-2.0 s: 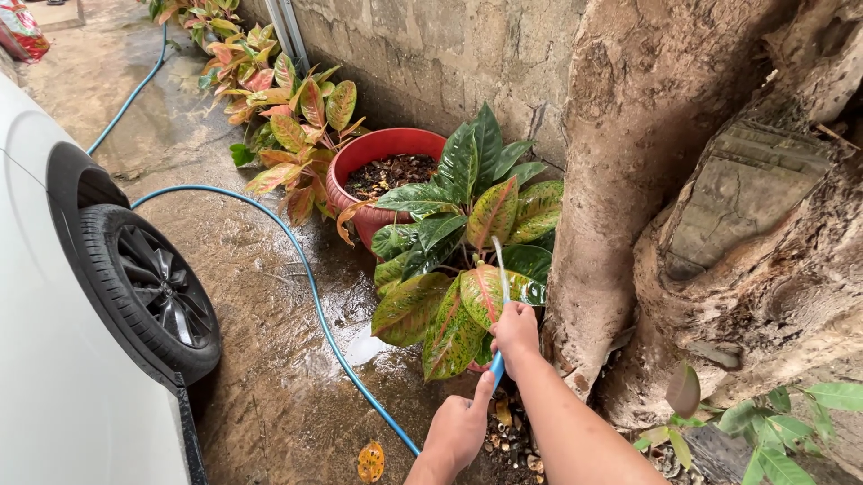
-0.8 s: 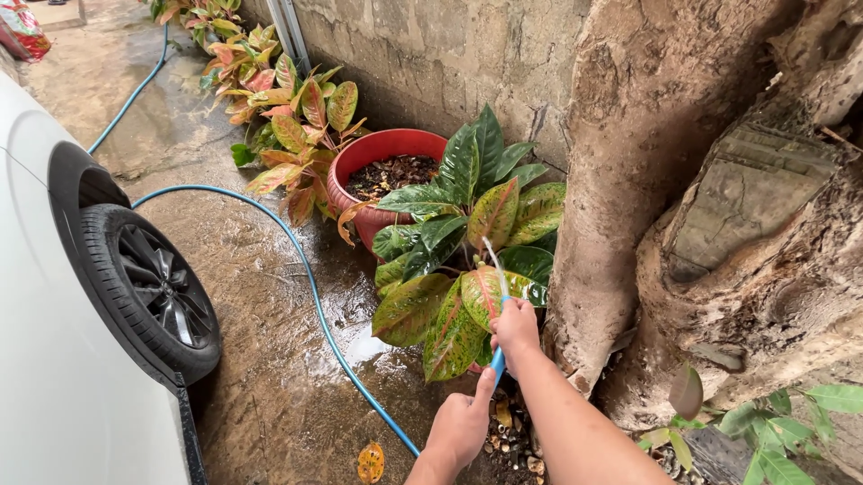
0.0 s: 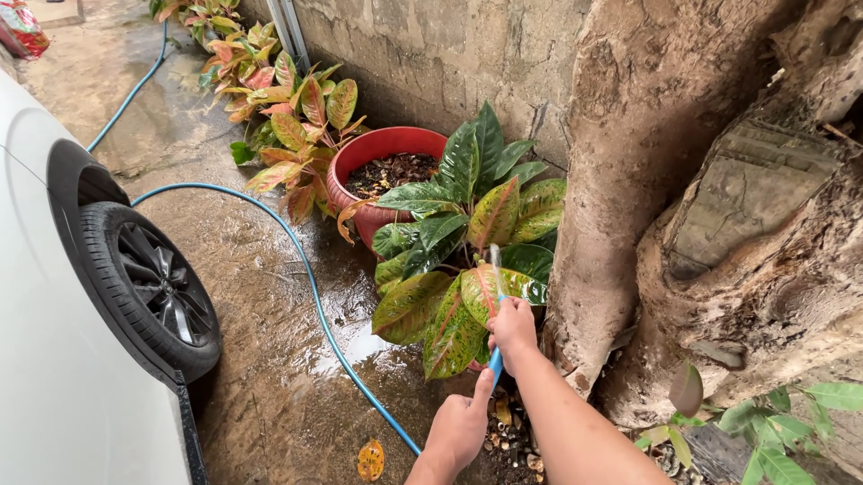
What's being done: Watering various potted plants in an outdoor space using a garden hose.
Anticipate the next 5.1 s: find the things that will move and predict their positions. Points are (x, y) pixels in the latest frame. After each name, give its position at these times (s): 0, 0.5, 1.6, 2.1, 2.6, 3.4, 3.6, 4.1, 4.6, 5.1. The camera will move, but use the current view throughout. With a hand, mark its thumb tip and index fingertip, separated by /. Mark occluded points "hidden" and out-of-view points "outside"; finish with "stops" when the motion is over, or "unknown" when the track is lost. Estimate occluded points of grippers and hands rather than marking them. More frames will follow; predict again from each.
blue garden hose: (495, 364) (494, 365) (496, 363) (500, 367) (502, 359) (506, 340) (508, 339) (496, 344) stops
left hand: (488, 373)/(473, 433) (488, 373)/(474, 434) (491, 372)/(475, 433) (492, 364)/(495, 419) (491, 331)/(505, 383) (497, 332)/(508, 380) (499, 337)/(507, 386) (484, 340)/(493, 386) (488, 346)/(501, 396) (489, 354)/(507, 404)

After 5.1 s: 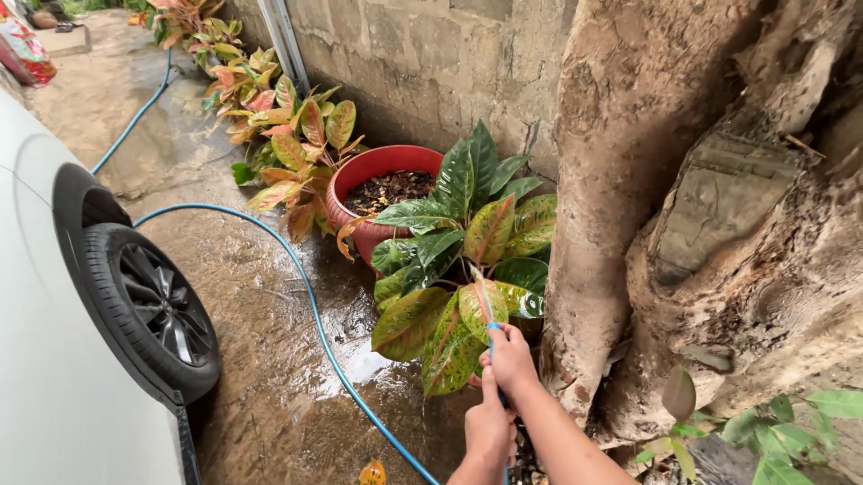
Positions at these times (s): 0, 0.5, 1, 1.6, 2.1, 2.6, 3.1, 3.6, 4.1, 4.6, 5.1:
right hand: (491, 327)/(490, 328) (488, 332)/(486, 332) (492, 334)/(491, 335) (495, 338)/(495, 343) (487, 336)/(487, 339) (486, 337)/(487, 337) (485, 336)/(486, 338) (487, 338)/(489, 340) (488, 338)/(490, 340) (490, 339)/(495, 342) (492, 342)/(497, 348)

